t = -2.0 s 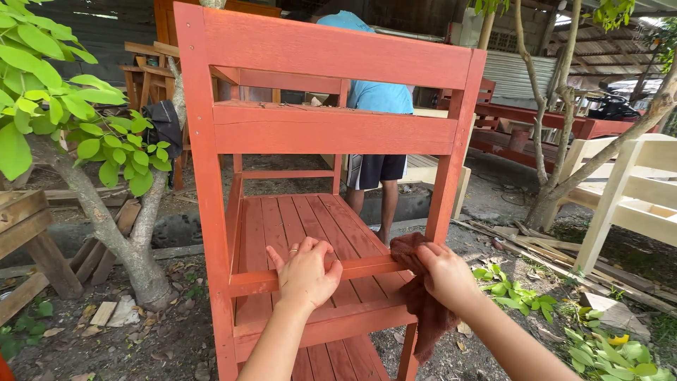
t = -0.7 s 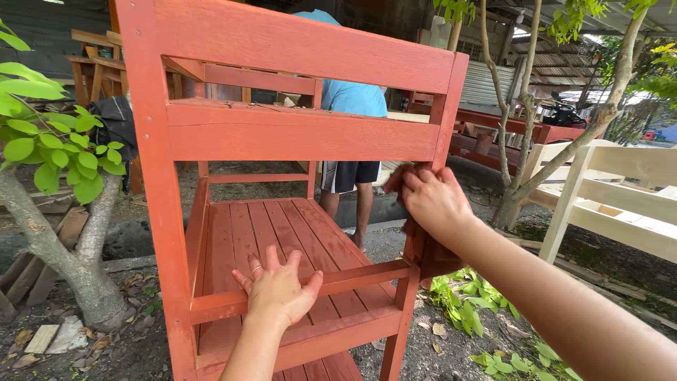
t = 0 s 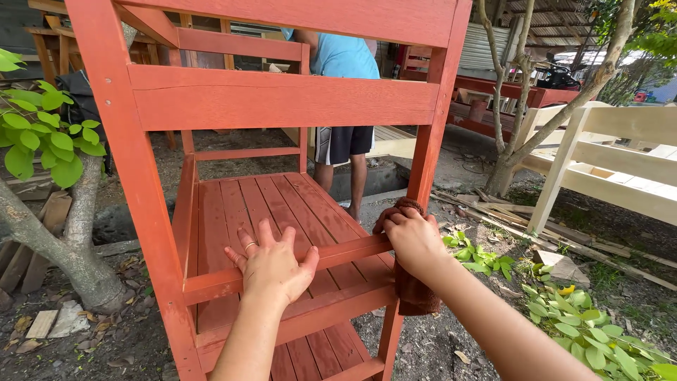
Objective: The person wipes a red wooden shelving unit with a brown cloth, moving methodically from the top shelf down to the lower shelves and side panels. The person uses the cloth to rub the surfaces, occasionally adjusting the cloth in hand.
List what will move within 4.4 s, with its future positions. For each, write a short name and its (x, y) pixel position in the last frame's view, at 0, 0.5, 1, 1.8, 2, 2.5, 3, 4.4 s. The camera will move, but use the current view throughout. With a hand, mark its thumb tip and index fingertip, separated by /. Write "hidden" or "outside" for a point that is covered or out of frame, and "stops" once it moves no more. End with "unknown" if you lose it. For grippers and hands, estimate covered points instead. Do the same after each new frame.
brown cloth: (410, 259) (456, 222) (423, 193) (442, 129) (419, 222) (426, 260) (396, 313) (340, 349)
left hand: (312, 252)/(291, 232) (309, 251)/(287, 232) (302, 249)/(280, 230) (302, 252)/(279, 224) (305, 248)/(282, 220) (311, 244)/(288, 216) (314, 243)/(292, 212) outside/(237, 370)
right hand: (401, 243)/(392, 229) (482, 192)/(470, 159) (436, 134)/(459, 108) (432, 125)/(446, 108) (400, 230)/(393, 213) (409, 243)/(394, 227) (385, 295)/(386, 263) (348, 315)/(337, 289)

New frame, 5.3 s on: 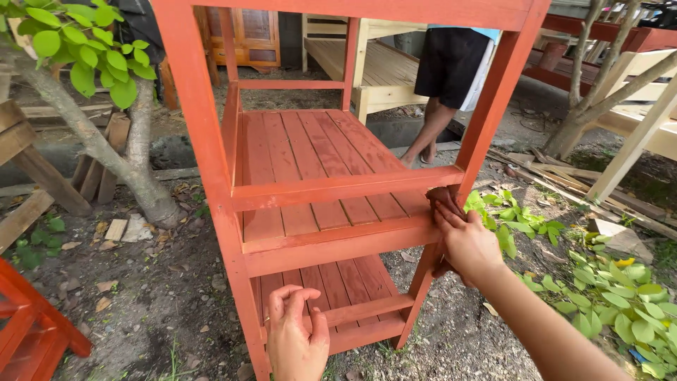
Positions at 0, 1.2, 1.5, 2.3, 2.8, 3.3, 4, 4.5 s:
brown cloth: (444, 217) (281, 245) (266, 284) (265, 297) (247, 296) (269, 291) (259, 323) (294, 263)
left hand: (315, 311)/(314, 293) (242, 318)/(239, 300) (242, 312)/(237, 294) (230, 320)/(227, 300) (222, 334)/(211, 310) (273, 324)/(235, 294) (294, 299)/(269, 276) (309, 276)/(290, 254)
right hand: (450, 247)/(437, 211) (261, 251)/(264, 233) (272, 267)/(262, 240) (256, 266)/(250, 242) (240, 247)/(251, 239) (273, 290)/(259, 243) (326, 283)/(332, 241) (341, 261)/(334, 238)

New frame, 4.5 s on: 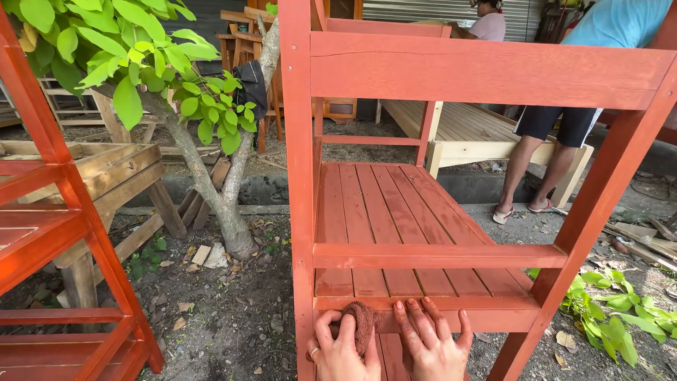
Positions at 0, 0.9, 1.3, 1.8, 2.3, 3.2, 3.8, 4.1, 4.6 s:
brown cloth: (358, 323) (290, 261) (298, 359) (300, 314) outside outside (350, 357) (336, 365) outside
left hand: (371, 340)/(354, 312) (315, 245)/(275, 239) (314, 332)/(284, 326) (317, 308)/(283, 302) outside outside (312, 362)/(305, 344) (283, 354)/(277, 339) (290, 334)/(288, 318)
right hand: (407, 330)/(401, 304) (397, 345)/(403, 295) outside/(389, 345) outside/(373, 347) outside outside/(350, 377) (354, 328)/(351, 330) (331, 341)/(335, 328) outside/(330, 341)

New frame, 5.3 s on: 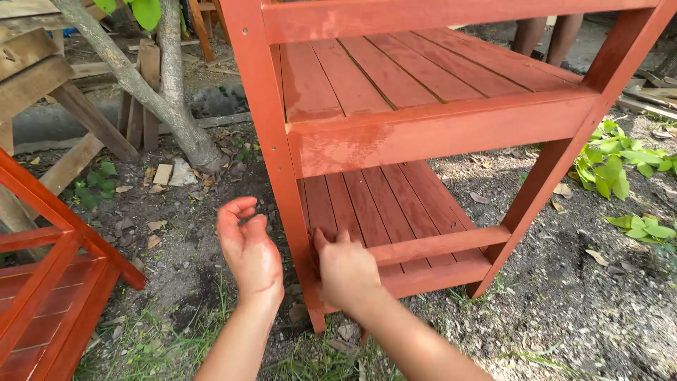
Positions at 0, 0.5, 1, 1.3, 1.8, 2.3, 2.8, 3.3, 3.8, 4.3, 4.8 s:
brown cloth: (323, 259) (486, 230) (370, 270) (442, 252) (337, 269) (357, 303) (399, 288) (400, 294) (433, 284) (363, 299) (481, 273)
left hand: (262, 219)/(251, 203) (320, 240)/(319, 228) (308, 244)/(306, 230) (266, 246)/(263, 231) (257, 241)/(250, 221) (248, 254)/(243, 233) (280, 251)/(276, 233) (252, 254)/(246, 236) (283, 251)/(280, 232) (300, 248)/(297, 227) (308, 251)/(306, 229)
right hand: (329, 290)/(322, 232) (490, 251)/(502, 214) (389, 290)/(378, 245) (431, 259)/(445, 228) (348, 295)/(330, 252) (347, 291)/(359, 263) (415, 323)/(392, 272) (395, 311)/(403, 266) (445, 295)/(439, 265) (367, 320)/(361, 290) (485, 291)/(491, 262)

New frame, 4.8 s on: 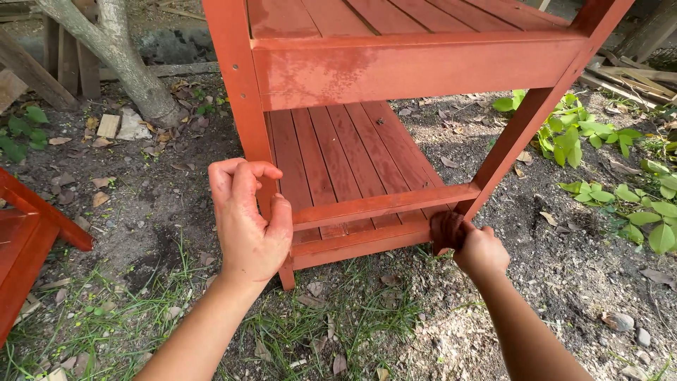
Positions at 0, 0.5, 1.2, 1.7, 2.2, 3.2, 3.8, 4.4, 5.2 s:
brown cloth: (446, 232) (297, 290) (337, 248) (339, 239) (340, 231) (316, 230) (327, 230) (285, 250) (289, 295)
left hand: (276, 201)/(273, 176) (271, 203)/(268, 178) (268, 223)/(269, 209) (280, 227)/(280, 215) (287, 231)/(285, 218) (294, 194)/(296, 191) (312, 204)/(309, 198) (254, 233)/(259, 233) (251, 235)/(254, 232)
right hand: (449, 248)/(457, 221) (305, 291)/(299, 252) (338, 245)/(337, 220) (344, 236)/(340, 210) (345, 228)/(342, 207) (326, 230)/(339, 175) (333, 228)/(348, 189) (283, 283)/(280, 238) (287, 315)/(285, 265)

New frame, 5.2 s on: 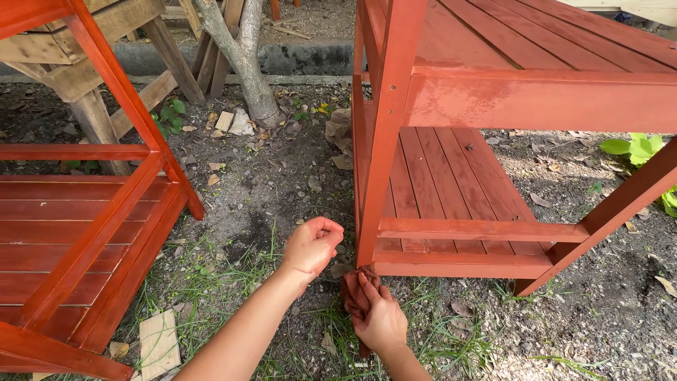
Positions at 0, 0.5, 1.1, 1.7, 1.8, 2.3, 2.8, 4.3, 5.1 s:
brown cloth: (360, 298) (371, 299) (402, 307) (552, 290) (536, 284) (461, 280) (525, 285) (403, 278) (355, 309)
left hand: (340, 234)/(342, 232) (367, 258)/(356, 266) (394, 260)/(392, 271) (441, 276)/(429, 270) (424, 270)/(414, 266) (414, 260)/(410, 256) (377, 271)/(380, 272) (334, 258)/(339, 253) (334, 232)/(338, 225)
right hand: (355, 317)/(360, 269) (376, 308)/(379, 263) (402, 301)/(415, 265) (571, 274)/(610, 292) (538, 261)/(583, 278) (484, 267)/(488, 278) (547, 270)/(565, 282) (407, 258)/(434, 269) (347, 302)/(352, 274)

